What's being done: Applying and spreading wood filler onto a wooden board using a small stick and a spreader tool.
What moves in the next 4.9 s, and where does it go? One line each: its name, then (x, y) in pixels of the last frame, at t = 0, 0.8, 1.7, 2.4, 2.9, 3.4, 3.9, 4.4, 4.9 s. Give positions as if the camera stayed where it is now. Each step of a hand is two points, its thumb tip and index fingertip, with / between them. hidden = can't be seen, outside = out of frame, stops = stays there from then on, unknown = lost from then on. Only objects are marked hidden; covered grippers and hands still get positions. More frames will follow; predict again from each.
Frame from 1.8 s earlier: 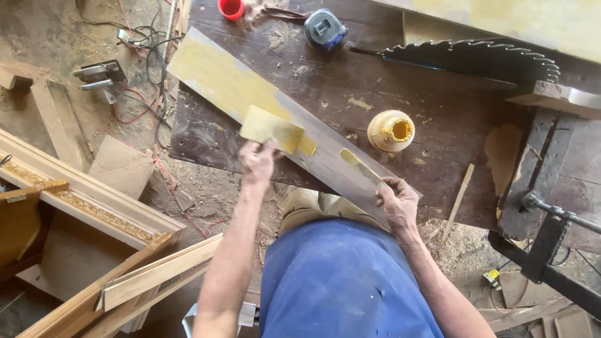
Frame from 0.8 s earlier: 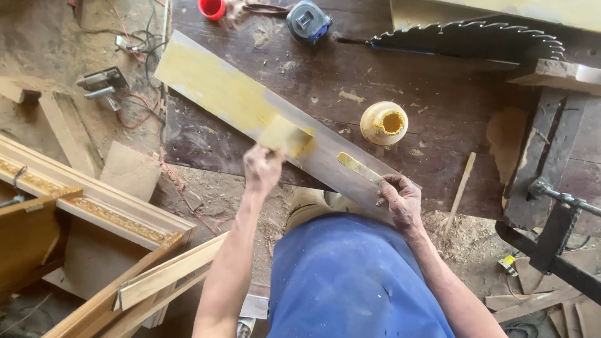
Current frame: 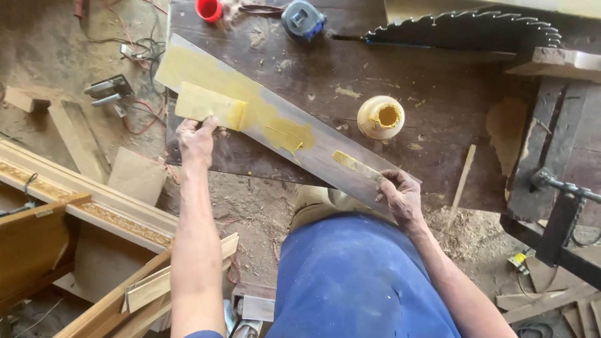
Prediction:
flat yellow spreader: (210, 107) (300, 161) (313, 152) (282, 133) (247, 126) (284, 137) (324, 171) (272, 171) (193, 143)
small filler-coated wooden stick: (359, 167) (363, 164) (371, 158) (381, 169) (400, 176) (421, 177) (429, 160) (396, 117) (404, 113)
left hand: (215, 122)/(216, 117) (291, 165)/(293, 162) (302, 150)/(310, 142) (276, 143)/(282, 134) (248, 134)/(253, 131) (287, 149)/(289, 138) (318, 176)/(326, 167) (278, 176)/(277, 170) (200, 154)/(202, 154)
right hand: (379, 178)/(380, 175) (382, 175)/(383, 173) (387, 172)/(388, 171) (401, 184)/(403, 179) (415, 190)/(418, 186) (433, 193)/(434, 191) (446, 183)/(448, 180) (419, 122)/(422, 125) (366, 209)/(372, 169)

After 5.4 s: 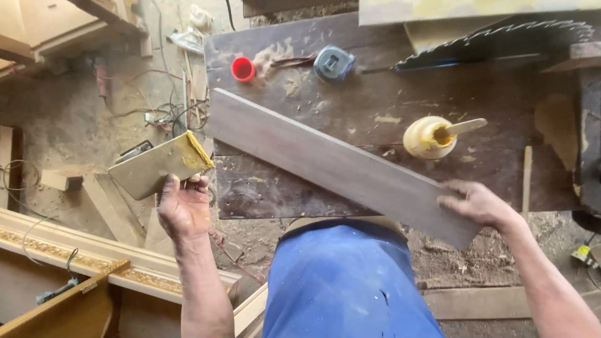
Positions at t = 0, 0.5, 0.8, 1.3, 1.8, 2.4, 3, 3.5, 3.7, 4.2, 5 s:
flat yellow spreader: (161, 165) (223, 152) (331, 162) (337, 156) (338, 151) (342, 190) (345, 191) (361, 173) (354, 178) (342, 209) (352, 185)
left hand: (174, 178)/(174, 177) (229, 155)/(227, 151) (332, 174)/(328, 169) (336, 163)/(332, 164) (337, 153)/(333, 154) (336, 192)/(340, 181) (330, 197)/(342, 184) (345, 177)/(362, 171) (340, 180)/(354, 176) (334, 204)/(343, 198) (342, 192)/(349, 182)
right hand: (440, 203)/(439, 189) (392, 214)/(418, 173) (379, 218)/(415, 172) stops

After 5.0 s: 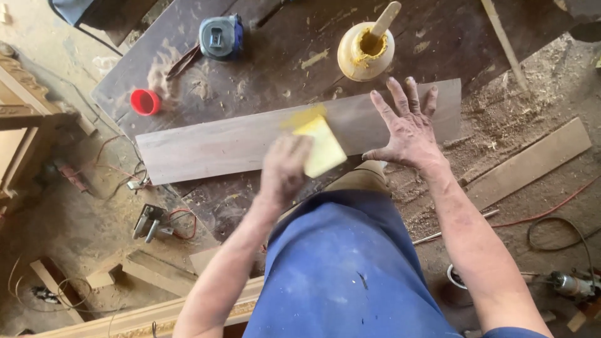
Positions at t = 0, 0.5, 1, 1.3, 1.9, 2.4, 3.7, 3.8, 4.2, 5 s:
flat yellow spreader: (319, 146) (332, 167) (263, 146) (322, 176) (259, 154) (287, 136) (379, 53) (383, 55) (389, 63) (330, 55)
small filler-coated wooden stick: (384, 22) (384, 22) (384, 22) (384, 22) (384, 22) (384, 22) hidden hidden hidden (420, 46)
left hand: (313, 159)/(314, 145) (315, 172)/(326, 163) (273, 153)/(273, 154) (311, 180)/(314, 170) (268, 167)/(270, 163) (289, 144)/(288, 145) (368, 73)/(375, 47) (371, 76)/(376, 52) (378, 91)/(379, 66) (336, 69)/(337, 72)
right hand: (365, 160)/(374, 94) (366, 158)/(374, 94) (367, 158)/(374, 92) (368, 158)/(375, 93) (367, 159)/(374, 93) (367, 153)/(376, 90) (405, 60)/(395, 56) (411, 55)/(402, 59) (421, 27)/(415, 35) (436, 36)/(426, 39)

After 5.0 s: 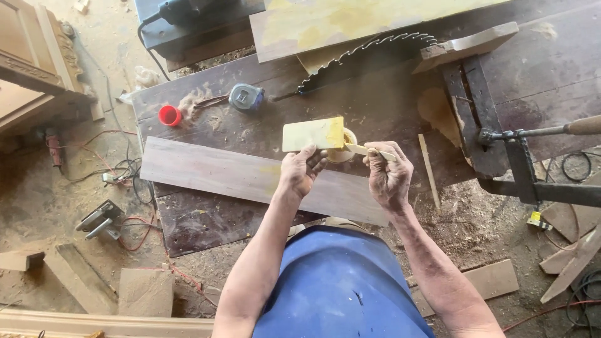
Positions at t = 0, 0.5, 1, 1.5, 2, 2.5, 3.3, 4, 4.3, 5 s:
flat yellow spreader: (313, 135) (318, 138) (313, 152) (312, 152) (311, 132) (284, 137) (298, 161) (229, 188) (201, 210) (200, 208)
small filler-coated wooden stick: (362, 150) (376, 155) (375, 151) (362, 159) (365, 160) (364, 159) (348, 156) (351, 141) (352, 135) (377, 144)
left hand: (314, 145)/(315, 148) (318, 149)/(318, 150) (314, 162)/(315, 164) (308, 164)/(310, 162) (310, 149)/(310, 147) (285, 150)/(286, 146) (303, 162)/(313, 158) (235, 195)/(239, 198) (208, 220)/(207, 217) (207, 218)/(203, 216)
right hand: (371, 148)/(367, 148) (387, 154)/(378, 154) (387, 149)/(378, 150) (359, 163)/(359, 161) (370, 169)/(369, 171) (370, 167)/(367, 169) (367, 184)/(352, 187) (337, 139)/(339, 142) (345, 133)/(341, 133) (396, 141)/(395, 139)

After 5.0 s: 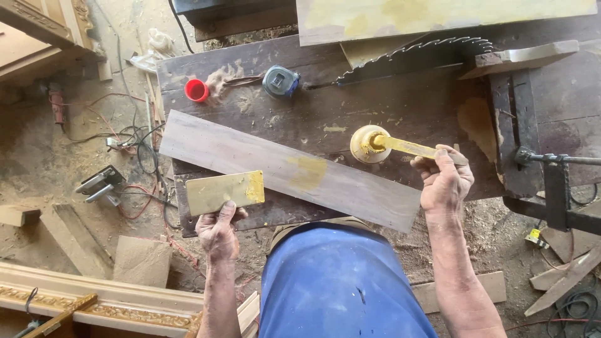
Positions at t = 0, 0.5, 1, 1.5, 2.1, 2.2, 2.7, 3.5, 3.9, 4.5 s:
flat yellow spreader: (224, 192) (227, 199) (226, 212) (167, 205) (122, 199) (120, 196) (171, 139) (132, 125) (154, 123) (138, 115)
small filler-coated wooden stick: (418, 150) (398, 151) (398, 153) (350, 168) (219, 145) (219, 147) (229, 154) (284, 172) (281, 172) (274, 169)
left hand: (231, 204)/(228, 201) (233, 210)/(231, 209) (231, 223)/(235, 223) (171, 213)/(169, 212) (125, 206)/(123, 204) (127, 199)/(121, 197) (167, 146)/(170, 148) (137, 133)/(138, 133) (154, 129)/(154, 133) (140, 121)/(139, 121)
right hand: (439, 150)/(438, 147) (415, 161)/(411, 160) (422, 160)/(416, 161) (377, 180)/(375, 173) (237, 147)/(243, 144) (236, 150)/(243, 149) (249, 161)/(251, 163) (301, 184)/(298, 183) (298, 184)/(297, 184) (292, 181)/(290, 182)

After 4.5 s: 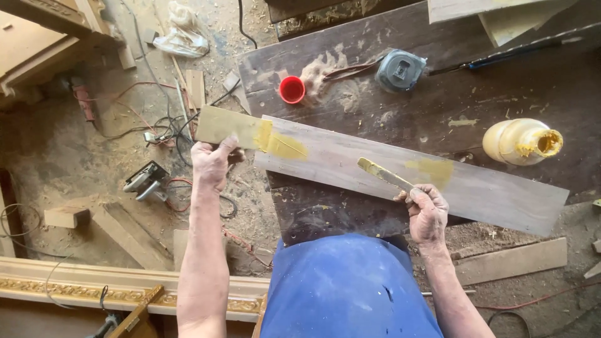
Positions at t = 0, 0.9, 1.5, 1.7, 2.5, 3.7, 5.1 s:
flat yellow spreader: (234, 130) (237, 126) (312, 174) (330, 182) (283, 150) (252, 145) (245, 162)
small filler-coated wooden stick: (387, 176) (388, 177) (383, 170) (382, 175) (414, 186) (429, 123) (422, 128)
left hand: (237, 137)/(235, 137) (238, 134)/(240, 130) (303, 199)/(305, 182) (337, 196)/(341, 184) (292, 158)/(286, 157) (257, 156)/(248, 164) (252, 168)/(247, 175)
right hand: (413, 190)/(411, 191) (414, 190)/(411, 190) (408, 186)/(407, 186) (402, 191)/(399, 191) (450, 208)/(446, 203) (453, 135)/(472, 115) (493, 160)/(548, 126)

